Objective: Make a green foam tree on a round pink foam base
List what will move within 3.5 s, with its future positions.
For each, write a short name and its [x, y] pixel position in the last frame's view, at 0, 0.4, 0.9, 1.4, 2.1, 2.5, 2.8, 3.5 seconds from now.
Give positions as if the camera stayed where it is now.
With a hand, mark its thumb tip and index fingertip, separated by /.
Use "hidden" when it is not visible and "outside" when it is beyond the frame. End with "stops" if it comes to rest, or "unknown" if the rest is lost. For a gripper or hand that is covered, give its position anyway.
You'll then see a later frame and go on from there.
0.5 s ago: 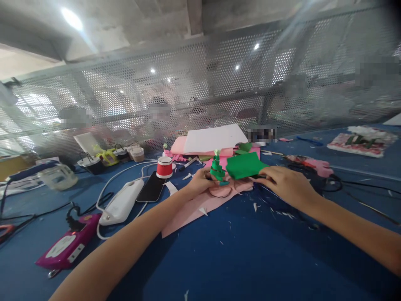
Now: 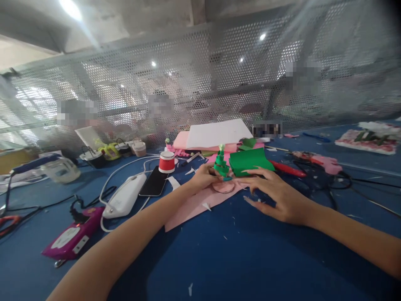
green foam sheet: [250, 161] [250, 161] [250, 161] [250, 161] [247, 164] [257, 147] [258, 149] [259, 190]
right hand: [253, 202]/[240, 184] [245, 216]/[231, 186] [245, 215]/[231, 186] [245, 211]/[235, 189] [256, 175]/[255, 158] [272, 162]/[268, 154] [286, 150]/[268, 142] [265, 166]/[262, 167]

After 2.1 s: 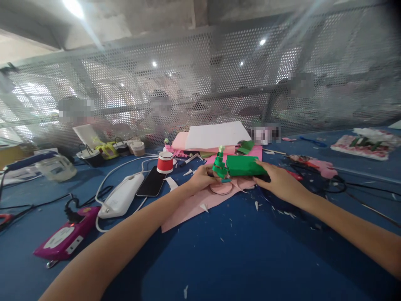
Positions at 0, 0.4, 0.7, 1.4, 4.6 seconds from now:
green foam sheet: [245, 166] [256, 149] [256, 152] [257, 192] [251, 194]
right hand: [254, 177]/[253, 161] [270, 165]/[266, 157] [284, 154]/[267, 145] [263, 169]/[260, 170] [273, 215]/[269, 209]

